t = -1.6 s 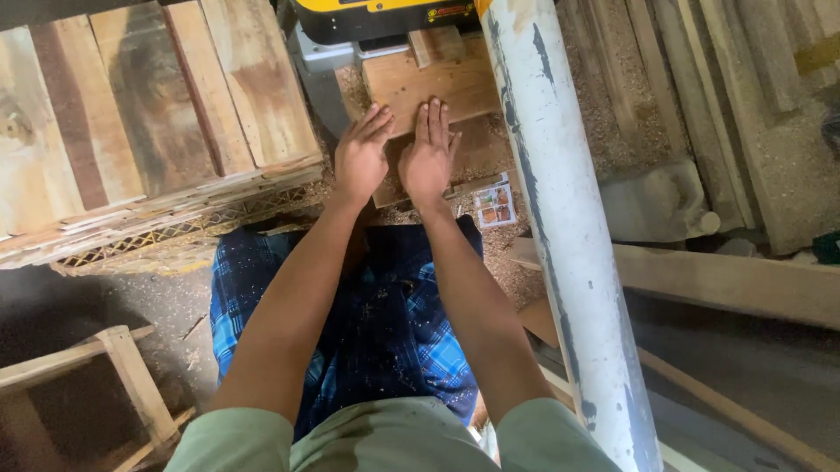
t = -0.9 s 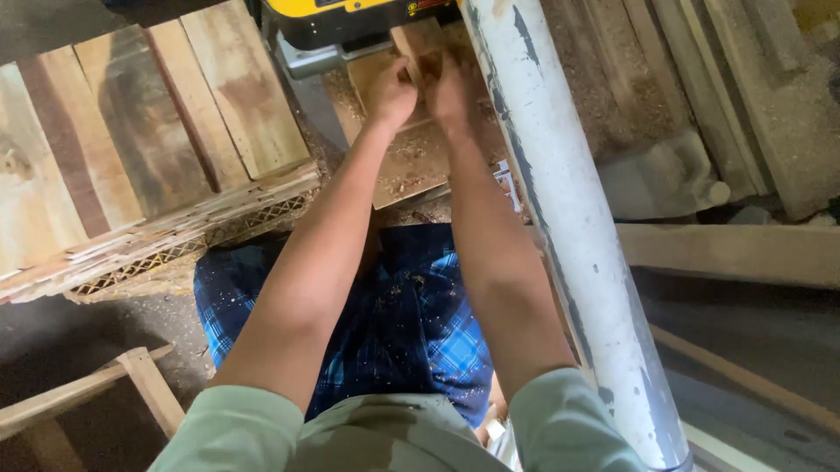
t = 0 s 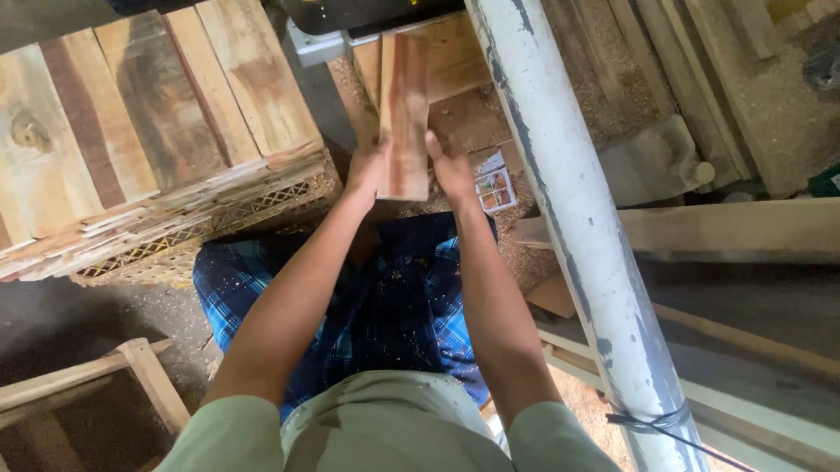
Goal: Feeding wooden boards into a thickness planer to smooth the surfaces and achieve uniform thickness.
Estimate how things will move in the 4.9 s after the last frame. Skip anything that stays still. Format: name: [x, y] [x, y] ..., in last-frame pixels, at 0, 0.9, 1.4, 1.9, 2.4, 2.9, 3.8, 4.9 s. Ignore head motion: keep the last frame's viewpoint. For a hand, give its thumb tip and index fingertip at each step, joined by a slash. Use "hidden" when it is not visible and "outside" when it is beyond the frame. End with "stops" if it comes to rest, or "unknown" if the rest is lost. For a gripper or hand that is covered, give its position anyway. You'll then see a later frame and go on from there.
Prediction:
reddish-streaked wooden board: [404, 115] [409, 95] [283, 125] [217, 100] [215, 95] [219, 93] stops
left hand: [393, 131]/[384, 130] [389, 130]/[385, 118] [277, 144]/[277, 137] [208, 147]/[194, 122] [246, 179]/[216, 127] [244, 169]/[218, 129] stops
right hand: [420, 125]/[434, 121] [416, 133]/[416, 114] [309, 148]/[313, 118] [249, 182]/[243, 117] [259, 170]/[241, 114] [259, 163]/[244, 115] stops

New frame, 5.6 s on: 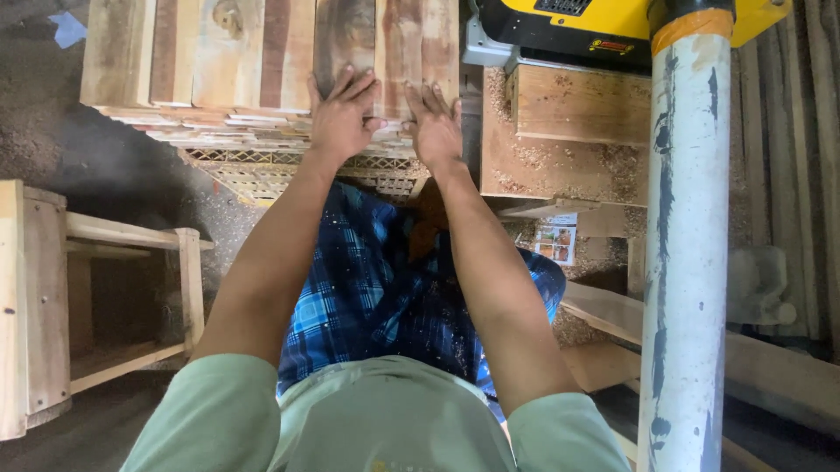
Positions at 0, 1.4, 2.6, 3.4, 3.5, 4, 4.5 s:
left hand: [386, 121]/[381, 84] [509, 167]/[531, 125] [513, 154]/[533, 125] [513, 154]/[534, 126] [513, 154]/[534, 125] [514, 153]/[533, 125] [543, 98]/[559, 82]
right hand: [403, 127]/[405, 84] [540, 164]/[555, 133] [543, 163]/[558, 134] [545, 162]/[558, 133] [546, 161]/[558, 132] [546, 161]/[558, 133] [592, 102]/[614, 87]

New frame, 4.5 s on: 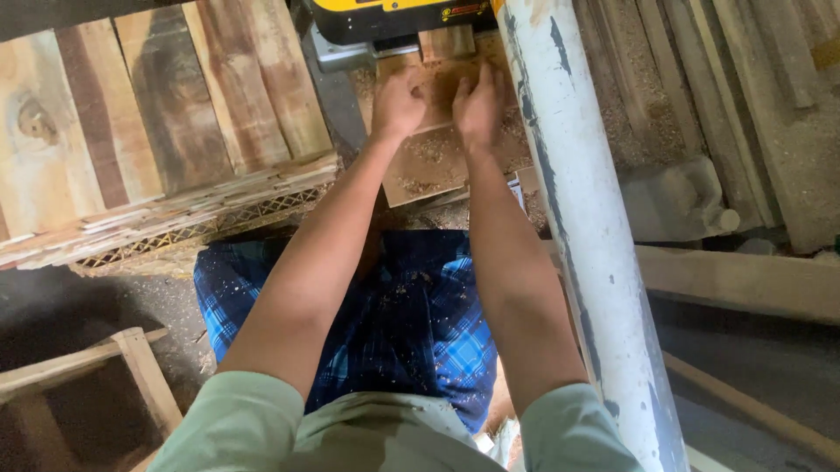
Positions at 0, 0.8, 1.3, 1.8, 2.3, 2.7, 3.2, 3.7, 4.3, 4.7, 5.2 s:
wide orange-tan mottled board: [446, 43] [444, 46] [442, 65] [437, 94] [432, 129] [446, 131] [369, 116] [312, 129] [308, 121] [299, 104] [319, 106]
left hand: [413, 94]/[425, 70] [436, 82]/[432, 67] [443, 117]/[435, 103] [433, 148]/[425, 143] [415, 170]/[414, 159] [410, 154]/[401, 133] [358, 149]/[342, 130] [279, 181]/[286, 115] [241, 165]/[269, 128] [267, 166]/[275, 123] [233, 161]/[285, 128]
right hand: [467, 79]/[483, 56] [454, 76]/[458, 66] [452, 107]/[466, 93] [452, 139]/[467, 135] [438, 175]/[442, 159] [441, 164]/[442, 150] [394, 153]/[393, 134] [338, 148]/[351, 123] [337, 160]/[350, 132] [330, 148]/[343, 118] [361, 143]/[366, 118]

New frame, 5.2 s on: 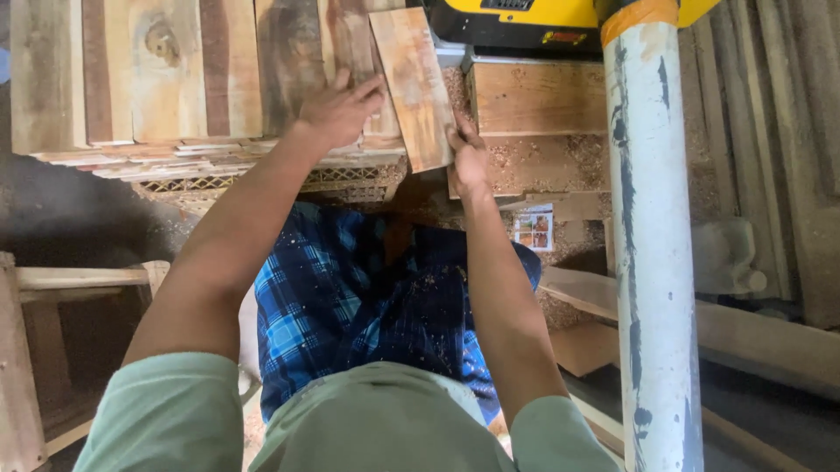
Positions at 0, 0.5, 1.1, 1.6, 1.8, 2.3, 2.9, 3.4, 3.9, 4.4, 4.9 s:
reddish-streaked wooden board: [348, 58] [334, 51] [286, 57] [292, 62] [290, 63] [288, 60] stops
wide orange-tan mottled board: [413, 89] [404, 84] [385, 62] [384, 60] stops
left hand: [337, 117]/[387, 99] [340, 92]/[342, 60] [302, 90]/[306, 76] [321, 105]/[299, 74] [322, 101]/[298, 71] [327, 103]/[298, 72] [321, 107]/[294, 71] [255, 105]/[236, 83] [141, 153]/[94, 96] [96, 144]/[100, 96] [115, 124]/[109, 75]
right hand: [446, 131]/[453, 110] [432, 123]/[442, 104] [394, 98]/[405, 67] [349, 116]/[392, 76] [353, 118]/[394, 76] [353, 118]/[393, 80] [358, 120]/[396, 80] [299, 111]/[321, 59] [180, 153]/[158, 99] [146, 162]/[122, 112] [121, 77]/[137, 65]

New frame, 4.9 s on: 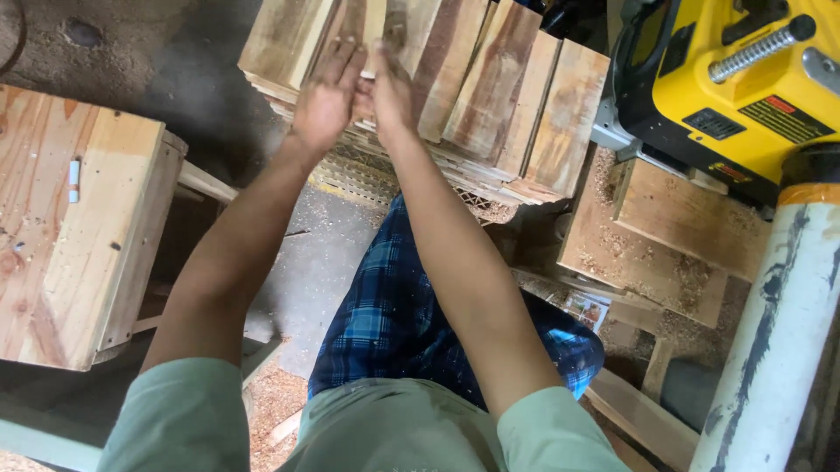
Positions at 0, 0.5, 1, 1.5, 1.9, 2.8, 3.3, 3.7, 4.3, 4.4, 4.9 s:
narrow brown and cream board: [364, 37] [528, 94] [541, 104] stops
left hand: [340, 83]/[365, 47] [481, 146]/[506, 128] [507, 170]/[524, 161] [513, 165]/[532, 153] [503, 172]/[528, 143] [500, 170]/[525, 139] [512, 170]/[527, 136] [511, 172]/[524, 137] [510, 170]/[522, 136] [511, 171]/[524, 136] [523, 176]/[528, 138]
right hand: [378, 53]/[382, 45] [513, 135]/[525, 118] [525, 163]/[537, 146] [515, 159]/[524, 153] [541, 150]/[588, 128] [539, 157]/[576, 145] [539, 161]/[577, 144] [582, 147]/[598, 143] [569, 144]/[580, 127] [557, 146]/[582, 133] [568, 143]/[599, 129]

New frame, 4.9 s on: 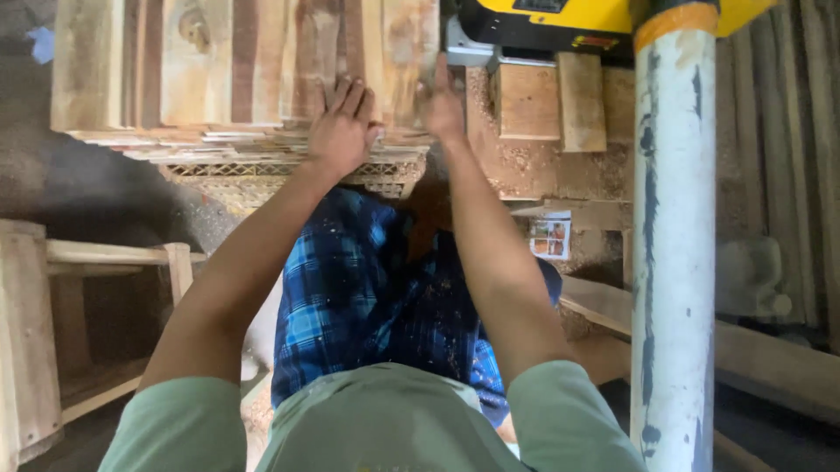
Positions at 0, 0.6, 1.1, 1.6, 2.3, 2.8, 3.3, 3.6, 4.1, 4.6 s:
reddish-streaked wooden board: [312, 58] [312, 58] [312, 58] [312, 58] [312, 58] [312, 58] [340, 46] [370, 49] [372, 56] [370, 57]
pale board with dark knot: [581, 102] [591, 108] [540, 134] [433, 70] [418, 55] [420, 52] [419, 49] [420, 51] [419, 58] [419, 59]
left hand: [383, 131]/[373, 92] [541, 128]/[551, 111] [505, 169]/[498, 139] [413, 104]/[403, 74] [409, 100]/[399, 61] [368, 93]/[365, 46] [370, 88]/[351, 100] [392, 92]/[356, 48] [394, 110]/[362, 63] [370, 131]/[371, 81]
right hand: [421, 82]/[448, 56] [553, 140]/[583, 112] [486, 200]/[531, 168] [401, 153]/[434, 102] [393, 122]/[438, 86] [391, 121]/[440, 84] [391, 119]/[440, 85] [395, 121]/[439, 83] [399, 132]/[437, 87] [422, 130]/[431, 84]

